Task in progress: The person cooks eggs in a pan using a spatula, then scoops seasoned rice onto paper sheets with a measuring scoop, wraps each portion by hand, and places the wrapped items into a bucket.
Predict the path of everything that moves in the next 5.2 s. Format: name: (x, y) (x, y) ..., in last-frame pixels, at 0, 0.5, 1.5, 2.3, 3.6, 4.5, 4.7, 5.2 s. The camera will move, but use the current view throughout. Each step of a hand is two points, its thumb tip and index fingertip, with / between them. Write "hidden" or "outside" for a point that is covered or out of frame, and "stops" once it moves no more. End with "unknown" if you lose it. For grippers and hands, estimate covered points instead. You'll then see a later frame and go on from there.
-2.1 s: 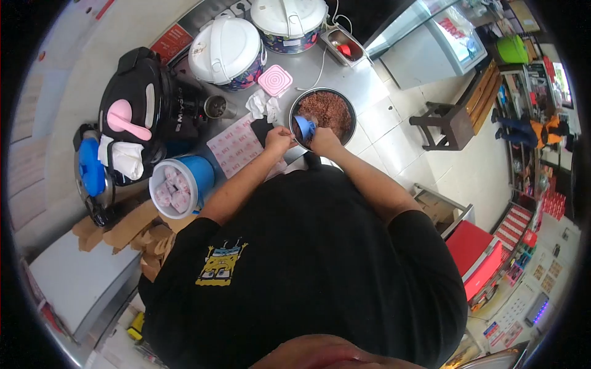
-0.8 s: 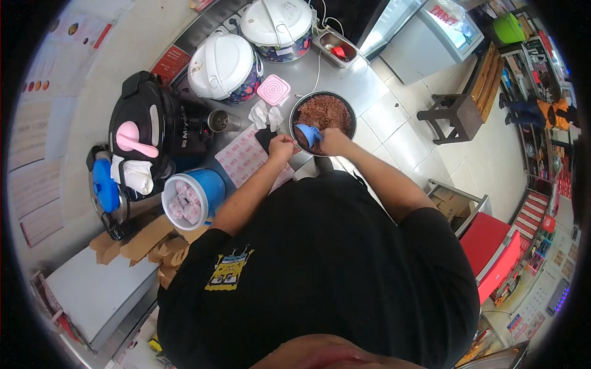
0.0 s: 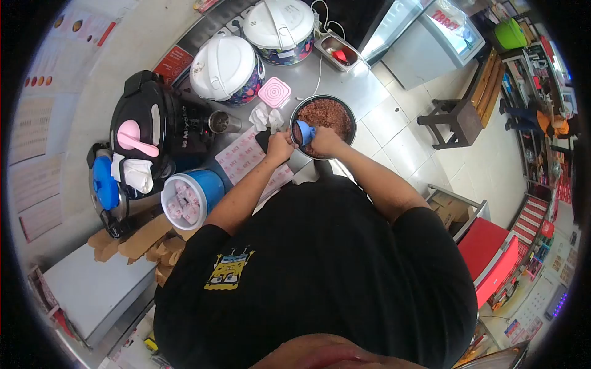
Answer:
blue plastic measuring scoop: (304, 133) (326, 118) (309, 138) (323, 124) (309, 126) (250, 164) (251, 165) (286, 140)
left hand: (297, 146)/(295, 138) (262, 173)/(256, 180) (299, 153)/(297, 151) (295, 157)/(288, 151) (266, 157)/(260, 157) (249, 196)/(246, 200) (251, 195)/(249, 199) (252, 192)/(249, 195)
right hand: (314, 139)/(318, 138) (346, 128)/(339, 125) (315, 146)/(319, 146) (343, 130)/(336, 130) (333, 138)/(333, 137) (271, 177)/(255, 171) (270, 182)/(255, 174) (293, 162)/(292, 145)

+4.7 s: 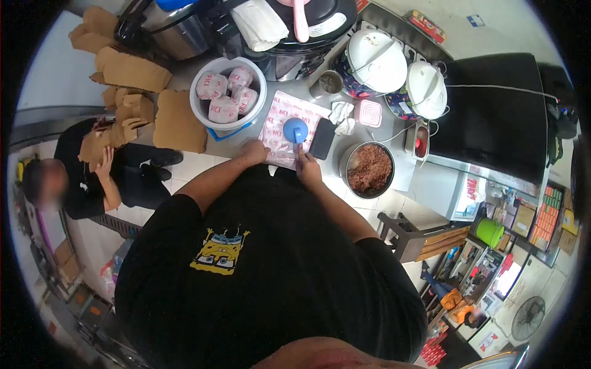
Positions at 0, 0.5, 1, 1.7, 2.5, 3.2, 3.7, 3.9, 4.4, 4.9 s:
blue plastic measuring scoop: (295, 132) (357, 154) (359, 169) stops
pink printed rice wrapper sheet: (288, 132) (288, 132) (288, 132) (291, 134) (287, 139) (279, 147) (279, 143) (278, 138) (277, 145) (279, 147)
left hand: (269, 151)/(260, 150) (270, 150)/(261, 148) (272, 149)/(270, 148) (280, 161)/(283, 143) (258, 160)/(269, 148) (254, 131)/(250, 132) (274, 171)/(284, 151) (275, 171)/(283, 150) (276, 164)/(284, 148) (268, 153)/(274, 146)
right hand: (300, 162)/(299, 144) (355, 177)/(366, 166) (323, 164)/(336, 152) (301, 160)/(301, 154) (306, 169)/(301, 162) (305, 145)/(306, 150) (300, 139)/(304, 130) (292, 126)/(298, 113) (288, 139)/(287, 137) (288, 155)/(288, 149)

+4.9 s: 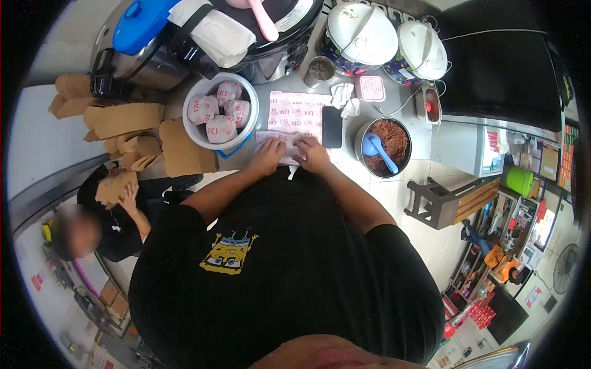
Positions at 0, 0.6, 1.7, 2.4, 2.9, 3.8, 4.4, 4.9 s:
pink printed rice wrapper sheet: (288, 148) (288, 146) (284, 137) (291, 130) (289, 134) (279, 149) (282, 173) (233, 102)
left hand: (278, 157)/(283, 147) (271, 137)/(270, 136) (276, 136)/(274, 132) (285, 138)/(286, 132) (279, 155)/(269, 145) (275, 205)/(247, 174) (276, 193)/(270, 173) (205, 126)/(190, 111)
right hand: (298, 154)/(296, 148) (303, 138)/(309, 125) (291, 130)/(298, 135) (288, 138)/(289, 131) (276, 132)/(269, 132) (288, 162)/(264, 142) (269, 180)/(258, 163) (223, 115)/(234, 99)

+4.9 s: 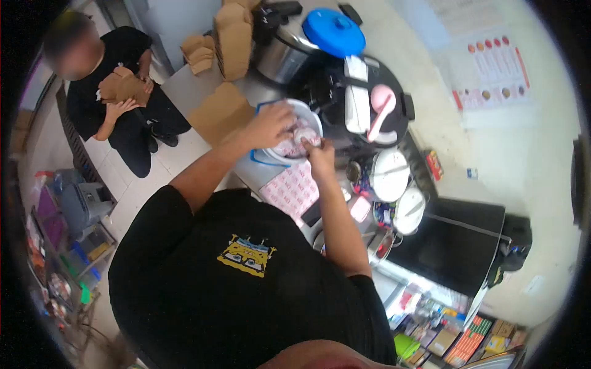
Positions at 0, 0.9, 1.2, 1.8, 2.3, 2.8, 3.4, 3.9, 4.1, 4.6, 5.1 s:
blue plastic measuring scoop: (335, 248) (335, 248) (335, 248) (332, 244) (343, 236) (333, 250) (329, 248) (342, 246) (345, 241) (333, 243) (334, 249)
pink printed rice wrapper sheet: (306, 138) (292, 133) hidden hidden hidden hidden hidden hidden hidden hidden hidden
left hand: (291, 133)/(296, 114) (286, 124)/(287, 113) (231, 150)/(226, 154) (316, 217)/(310, 214) (333, 233)/(332, 229) (335, 231)/(338, 225) (325, 230)/(327, 224) (331, 233)/(327, 234) stops
right hand: (303, 141)/(312, 139) (289, 143)/(297, 128) (340, 199)/(353, 196) (337, 257)/(336, 256) (340, 245)/(345, 247) (339, 260)/(337, 258) (334, 261)/(333, 259) (344, 258)/(345, 253) (345, 256)/(352, 250) (336, 255)/(333, 255) (339, 261)/(338, 257)

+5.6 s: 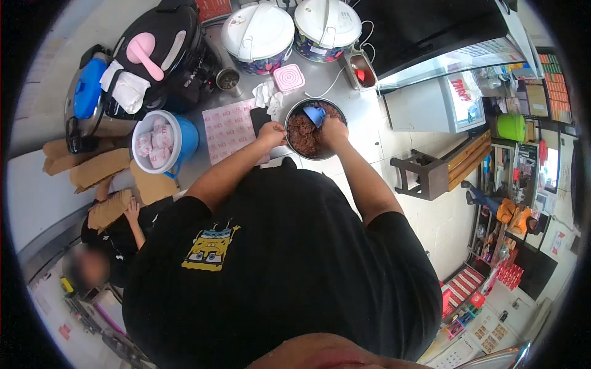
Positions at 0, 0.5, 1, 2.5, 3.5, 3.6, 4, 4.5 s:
blue plastic measuring scoop: (315, 116) (301, 137) (302, 137) (303, 124) (309, 120) (287, 122) (235, 130) (233, 135)
left hand: (286, 133)/(284, 130) (286, 133)/(284, 131) (286, 133)/(284, 131) (287, 138)/(288, 120) (224, 160)/(216, 161) (225, 162)/(215, 161) (224, 162)/(215, 163) (219, 163)/(216, 163)
right hand: (328, 123)/(330, 119) (311, 146)/(313, 146) (316, 144)/(314, 140) (309, 133)/(313, 135) (322, 133)/(315, 130) (303, 132)/(297, 129) (249, 136)/(242, 124) (248, 152)/(236, 138)

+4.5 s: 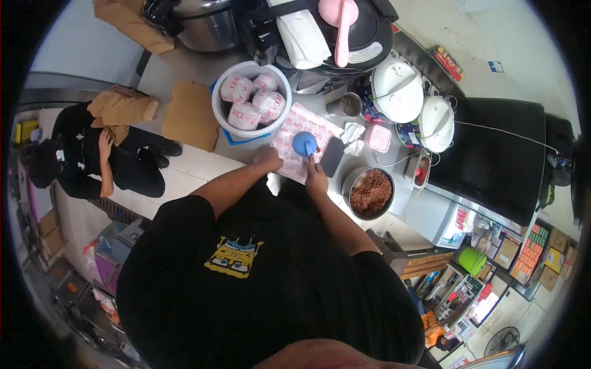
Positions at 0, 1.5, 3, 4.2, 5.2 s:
blue plastic measuring scoop: (305, 145) (366, 194) stops
pink printed rice wrapper sheet: (301, 143) (301, 146) (292, 151) (292, 163) (288, 161)
left hand: (279, 161)/(273, 157) (275, 185)/(281, 163) (282, 184)/(293, 166) (281, 172)/(290, 163) (272, 163)/(274, 156)
right hand: (311, 172)/(311, 154) (309, 178)/(306, 172) (311, 155)/(316, 146) (301, 174)/(302, 169) (298, 171)/(300, 166)

